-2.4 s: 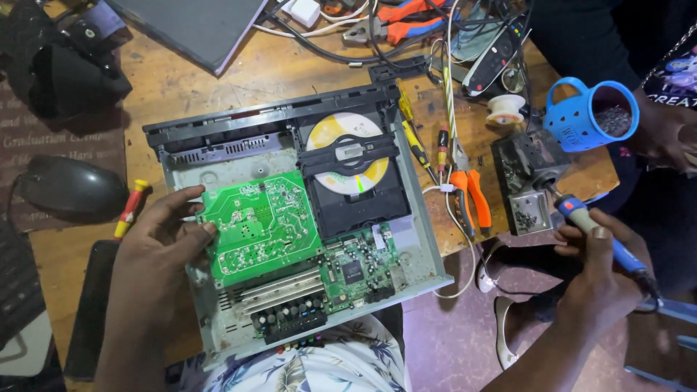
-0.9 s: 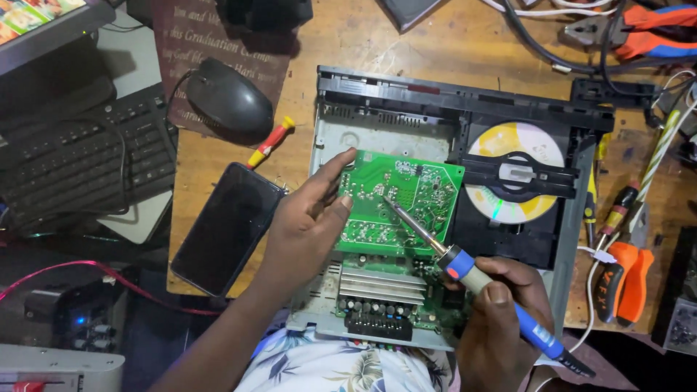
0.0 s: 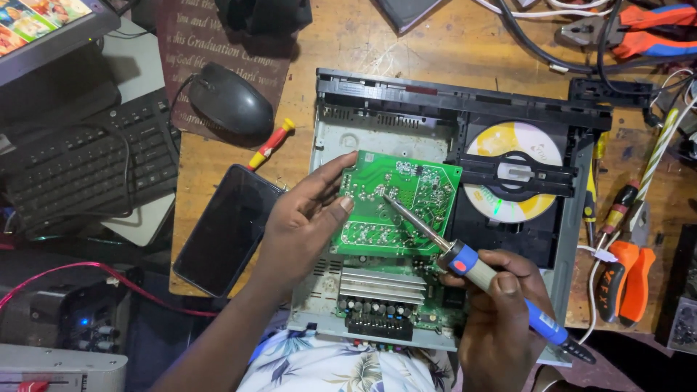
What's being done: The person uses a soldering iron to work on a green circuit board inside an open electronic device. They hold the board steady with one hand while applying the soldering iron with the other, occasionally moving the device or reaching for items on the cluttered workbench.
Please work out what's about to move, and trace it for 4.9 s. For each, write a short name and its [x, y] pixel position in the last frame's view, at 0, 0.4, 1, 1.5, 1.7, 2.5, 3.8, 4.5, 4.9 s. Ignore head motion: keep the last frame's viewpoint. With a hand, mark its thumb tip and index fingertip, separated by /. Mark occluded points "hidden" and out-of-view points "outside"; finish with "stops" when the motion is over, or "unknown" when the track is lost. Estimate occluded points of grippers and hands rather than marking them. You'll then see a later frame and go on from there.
blue and grey soldering iron: [484, 278] [483, 277] [472, 285] [482, 289] [481, 288] [481, 288] [473, 293] [477, 292] [479, 291]
right hand: [503, 276]/[483, 259] [502, 277]/[483, 261] [489, 291]/[483, 273] [504, 293]/[489, 275] [501, 291]/[487, 274] [502, 291]/[486, 275] [494, 299]/[486, 281] [500, 296]/[488, 278] [501, 296]/[488, 278]

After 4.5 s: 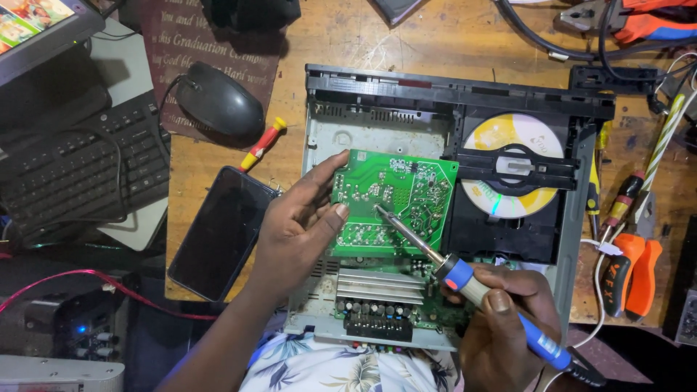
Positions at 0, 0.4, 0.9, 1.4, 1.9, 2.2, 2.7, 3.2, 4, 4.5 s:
blue and grey soldering iron: [475, 291] [476, 290] [477, 288] [491, 288] [487, 287] [487, 286] [492, 283] [484, 286] stops
right hand: [498, 295]/[485, 276] [499, 295]/[486, 276] [501, 291]/[485, 273] [517, 294]/[498, 276] [513, 291]/[494, 274] [510, 290]/[493, 274] [516, 288]/[498, 272] [509, 291]/[493, 271] stops

